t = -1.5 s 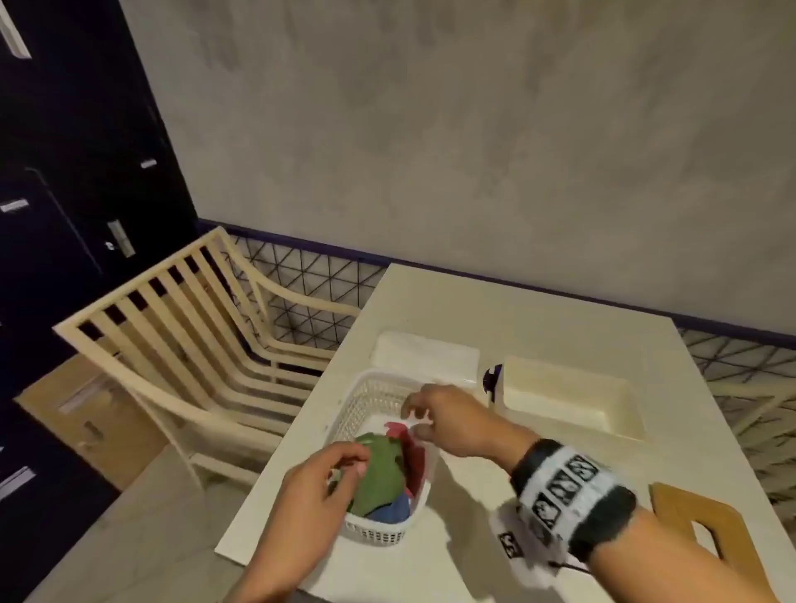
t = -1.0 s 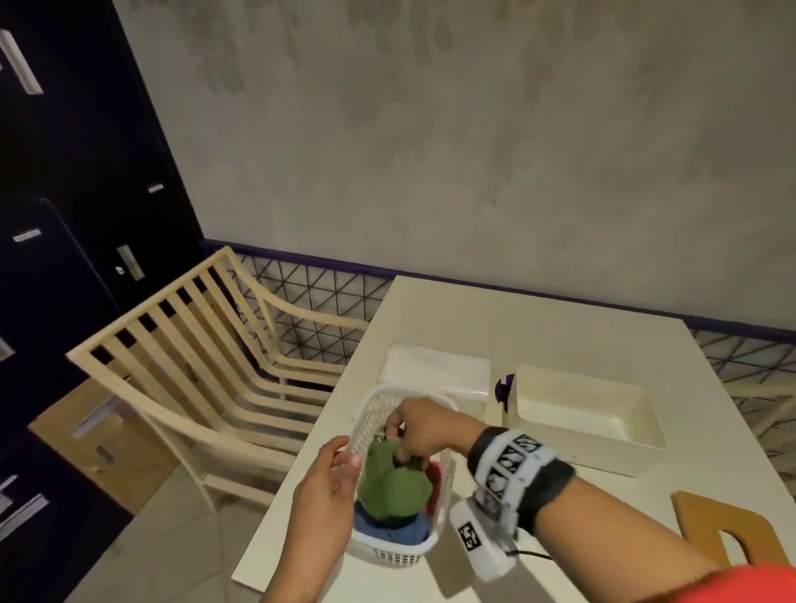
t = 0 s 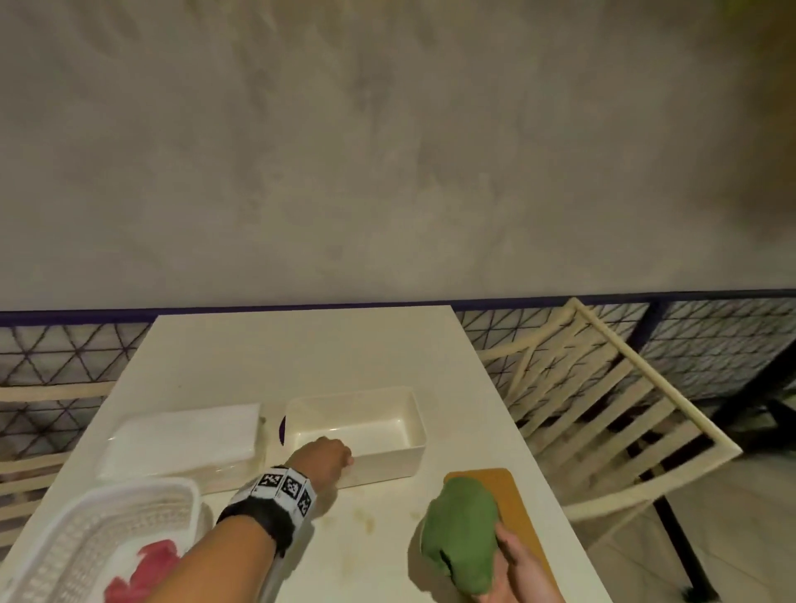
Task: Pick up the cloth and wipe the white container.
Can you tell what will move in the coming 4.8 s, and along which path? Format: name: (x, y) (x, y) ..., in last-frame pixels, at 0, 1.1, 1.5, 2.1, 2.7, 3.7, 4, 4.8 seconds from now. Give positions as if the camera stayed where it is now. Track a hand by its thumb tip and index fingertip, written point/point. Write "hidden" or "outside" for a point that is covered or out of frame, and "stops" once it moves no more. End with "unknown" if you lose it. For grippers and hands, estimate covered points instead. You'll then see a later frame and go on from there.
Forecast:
green cloth: (461, 532) (341, 504) (290, 543) (326, 507) (294, 525) (320, 475) (298, 545) (303, 519)
white rectangular container: (354, 436) (326, 438) (325, 415) (312, 419) (324, 413) (312, 440) (323, 427) (327, 461)
left hand: (336, 459)/(342, 469) (289, 442)/(321, 431) (279, 432)/(311, 429) (271, 426)/(312, 423) (266, 428)/(300, 428) (257, 435)/(289, 433) (264, 434)/(298, 431) (308, 488)/(327, 447)
right hand: (486, 490)/(458, 477) (366, 513)/(333, 492) (295, 580)/(272, 524) (332, 508)/(315, 480) (310, 538)/(275, 520) (329, 487)/(313, 462) (313, 542)/(282, 519) (309, 521)/(293, 491)

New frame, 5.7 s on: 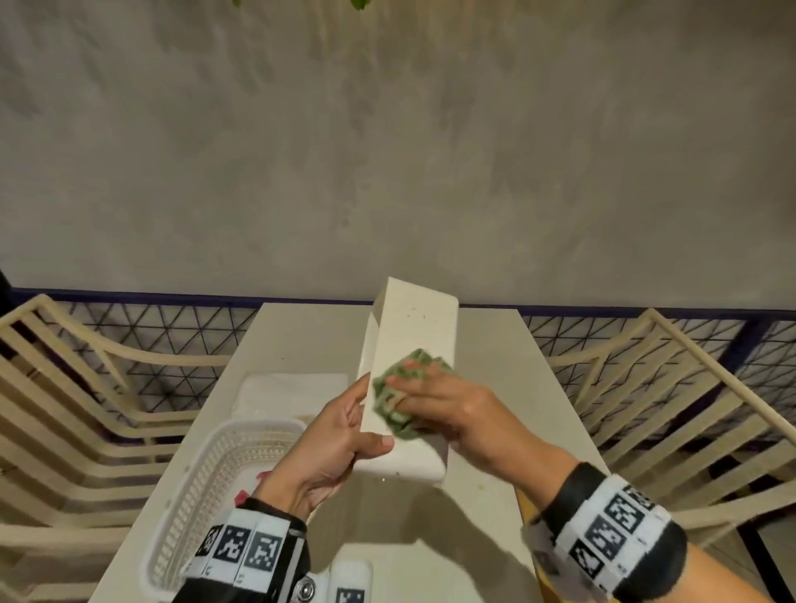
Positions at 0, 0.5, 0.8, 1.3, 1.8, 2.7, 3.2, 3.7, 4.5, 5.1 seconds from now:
green cloth: (405, 393) (393, 382) (394, 377) (399, 326) (439, 333) (435, 370) (395, 402) (415, 356) (462, 325) (468, 422)
white rectangular container: (408, 377) (401, 371) (392, 364) (411, 380) (412, 407) (417, 412) (401, 384) (421, 410) (432, 438) (467, 526)
left hand: (394, 452)/(407, 381) (389, 448)/(398, 377) (383, 440)/(390, 368) (393, 454)/(408, 386) (391, 472)/(413, 403) (400, 474)/(416, 408) (391, 458)/(398, 387) (400, 479)/(418, 412) (368, 515)/(405, 460) (457, 498)/(476, 467)
right hand: (411, 414)/(392, 396) (397, 404)/(376, 389) (398, 400)/(379, 385) (390, 353)/(380, 334) (444, 343)/(430, 327) (434, 385)/(422, 376) (403, 435)/(383, 420) (418, 380)/(407, 365) (458, 337)/(427, 307) (461, 447)/(439, 421)

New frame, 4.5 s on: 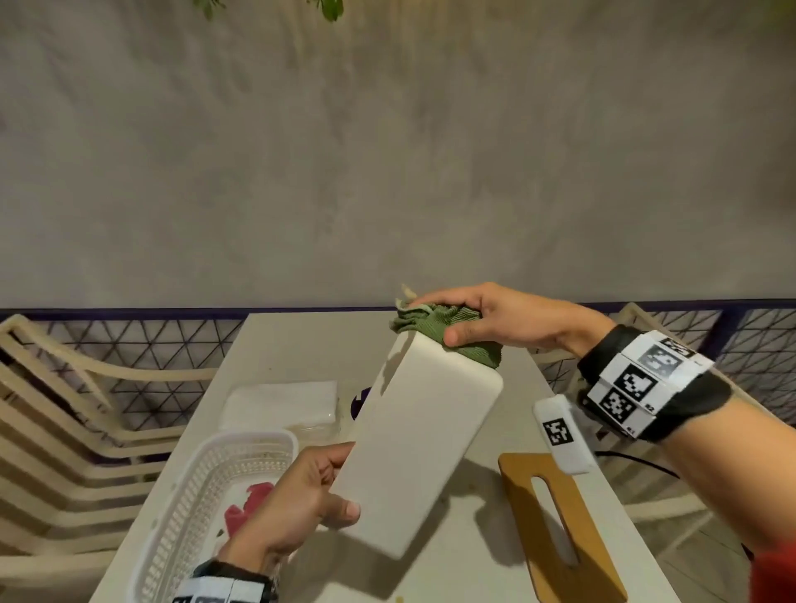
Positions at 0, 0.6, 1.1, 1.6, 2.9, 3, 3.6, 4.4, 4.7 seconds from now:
green cloth: (442, 328) (453, 423) (441, 388) (436, 388) (412, 366) (437, 377) (427, 403) (396, 405) (386, 411)
white rectangular container: (417, 441) (455, 527) (420, 456) (413, 423) (403, 431) (407, 425) (400, 434) (409, 447) (399, 447)
left hand: (356, 522)/(392, 464) (444, 499)/(463, 467) (404, 422)/(409, 410) (401, 411)/(398, 410) (376, 386)/(370, 396) (374, 389)/(365, 402) (372, 367)/(359, 406) (376, 365)/(376, 398) (363, 366)/(360, 400)
right hand: (439, 340)/(407, 311) (446, 448)/(424, 423) (443, 395)/(422, 369) (449, 395)/(420, 372) (425, 382)/(399, 360) (452, 384)/(422, 368) (444, 415)/(418, 400) (414, 420)/(390, 400) (407, 427)/(379, 413)

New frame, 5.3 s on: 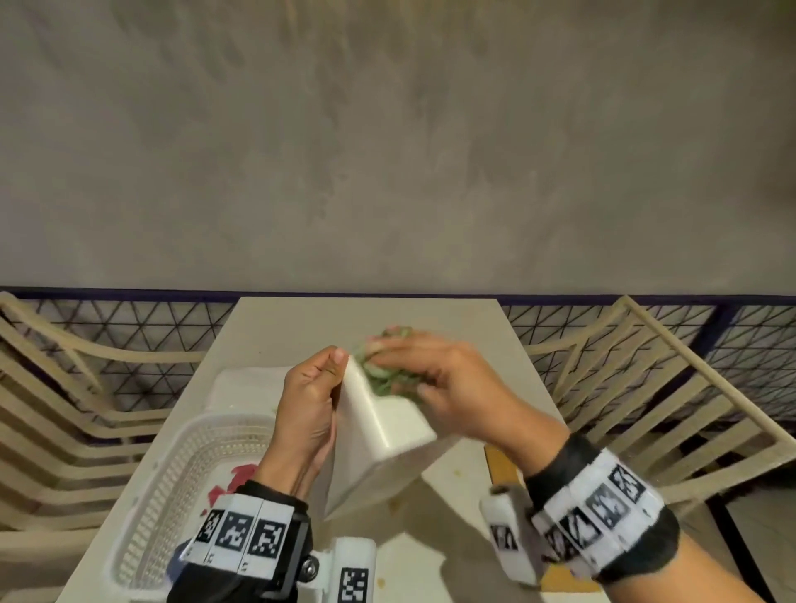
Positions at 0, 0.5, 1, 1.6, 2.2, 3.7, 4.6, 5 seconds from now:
green cloth: (387, 366) (416, 393) (443, 370) (399, 399) (400, 390) (363, 383) (381, 376) (359, 392)
white rectangular container: (386, 431) (372, 414) (386, 440) (400, 437) (386, 433) (399, 391) (401, 407) (408, 402)
left hand: (355, 349)/(355, 374) (333, 346)/(330, 377) (330, 365)/(320, 393) (375, 411)/(362, 416) (340, 411)/(327, 420) (320, 365)/(312, 391) (321, 387)/(313, 403) (331, 384)/(321, 399)
right hand: (392, 381)/(369, 360) (424, 413)/(398, 392) (428, 353)/(417, 336) (408, 395)/(388, 367) (394, 402)/(383, 361) (356, 405)/(349, 383) (375, 394)/(372, 374) (361, 408)/(351, 377)

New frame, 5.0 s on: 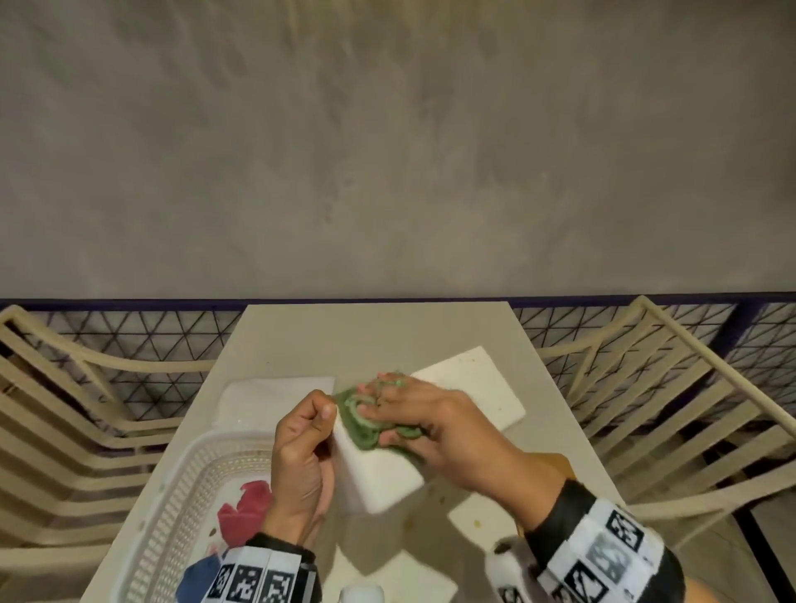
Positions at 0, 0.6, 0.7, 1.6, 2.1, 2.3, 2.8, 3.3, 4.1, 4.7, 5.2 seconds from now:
green cloth: (369, 416) (421, 400) (410, 377) (400, 360) (389, 377) (379, 355) (425, 362) (376, 342) (401, 339) (470, 333) (450, 411)
white rectangular container: (423, 429) (434, 420) (429, 396) (407, 419) (401, 423) (404, 419) (394, 428) (386, 407) (382, 422) (388, 455) (432, 512)
left hand: (340, 414)/(330, 426) (400, 463)/(381, 474) (396, 443)/(394, 452) (361, 433)/(377, 433) (352, 438)/(368, 436) (358, 438)/(374, 433) (345, 439)/(366, 437) (335, 429)/(353, 421) (337, 430)/(359, 416) (312, 453)/(333, 449) (417, 467)/(428, 454)
right hand: (373, 435)/(362, 400) (430, 390)/(403, 384) (408, 389)/(396, 384) (403, 397)/(392, 376) (398, 408)/(389, 399) (381, 382)/(373, 370) (429, 389)/(419, 379) (362, 370)/(365, 372) (401, 369)/(391, 350) (459, 317)/(436, 290) (431, 417)/(412, 392)

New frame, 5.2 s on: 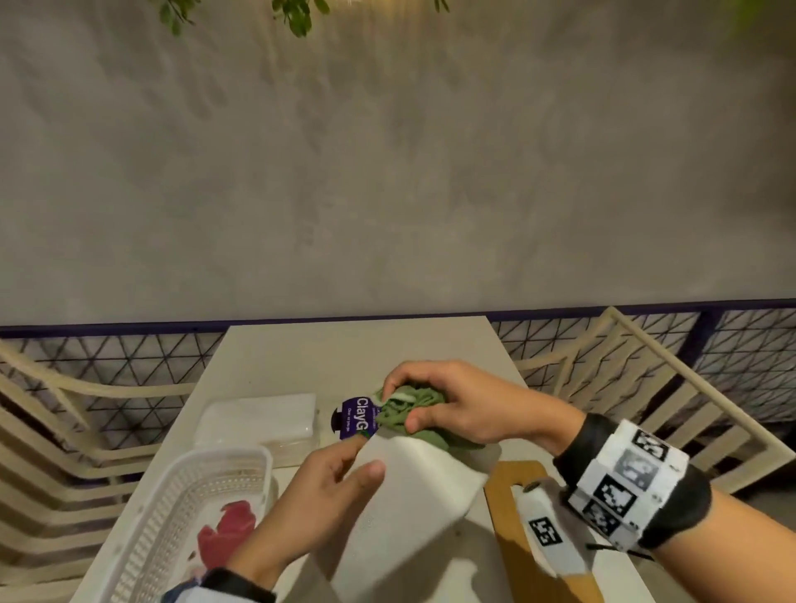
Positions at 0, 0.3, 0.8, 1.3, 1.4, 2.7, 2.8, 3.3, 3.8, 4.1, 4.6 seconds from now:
green cloth: (417, 415) (382, 404) (388, 395) (369, 407) (378, 383) (336, 416) (366, 397) (329, 445) (374, 410) (387, 427) (405, 393)
white rectangular container: (400, 510) (374, 466) (374, 463) (351, 436) (366, 446) (357, 445) (356, 454) (358, 438) (372, 473) (358, 461) (357, 459)
left hand: (384, 466)/(399, 457) (365, 401)/(371, 411) (347, 417)/(341, 437) (312, 401)/(309, 426) (330, 396)/(326, 423) (307, 402)/(322, 415) (315, 402)/(319, 423) (304, 390)/(305, 408) (322, 397)/(331, 418) (306, 391)/(304, 412) (283, 403)/(286, 424)
right hand: (399, 421)/(382, 398) (381, 415)/(371, 386) (387, 400)/(374, 378) (375, 430)/(367, 414) (375, 392)/(364, 376) (332, 452)/(322, 435) (362, 407)/(351, 390) (340, 488)/(323, 475) (380, 430)/(366, 414) (396, 447)/(383, 435) (399, 379)/(388, 350)

